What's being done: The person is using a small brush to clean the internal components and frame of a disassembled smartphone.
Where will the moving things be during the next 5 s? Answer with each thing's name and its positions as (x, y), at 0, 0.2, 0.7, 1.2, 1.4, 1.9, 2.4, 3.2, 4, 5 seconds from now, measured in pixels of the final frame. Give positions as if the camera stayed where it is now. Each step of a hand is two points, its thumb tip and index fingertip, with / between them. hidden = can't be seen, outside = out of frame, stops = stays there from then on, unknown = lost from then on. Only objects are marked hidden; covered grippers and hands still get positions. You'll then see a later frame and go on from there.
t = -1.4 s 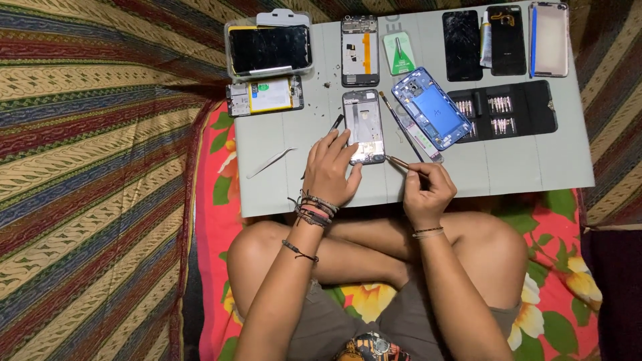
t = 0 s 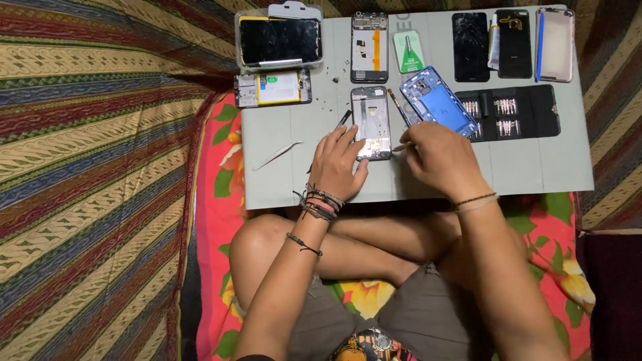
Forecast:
right hand: (411, 152)/(410, 144) (405, 146)/(398, 139) (394, 148)/(395, 140) (394, 146)/(397, 138) (394, 145)/(394, 138) (394, 143)/(397, 140) (393, 146)/(397, 140) (393, 145)/(397, 140) (393, 147)/(394, 140) (411, 139)/(401, 117)

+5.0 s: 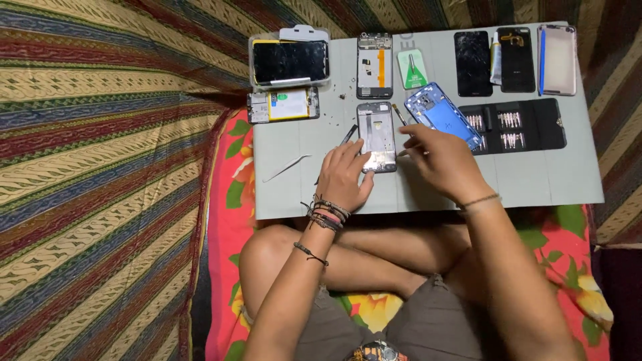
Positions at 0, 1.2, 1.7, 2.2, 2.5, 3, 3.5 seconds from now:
slim gold precision screwdriver: (405, 151) (407, 159) (406, 159) (412, 171) stops
right hand: (415, 153)/(404, 131) (411, 164)/(406, 154) (413, 164)/(406, 154) (416, 174)/(418, 162) (416, 173)/(418, 163) (416, 171)/(422, 156) (413, 167)/(417, 156)

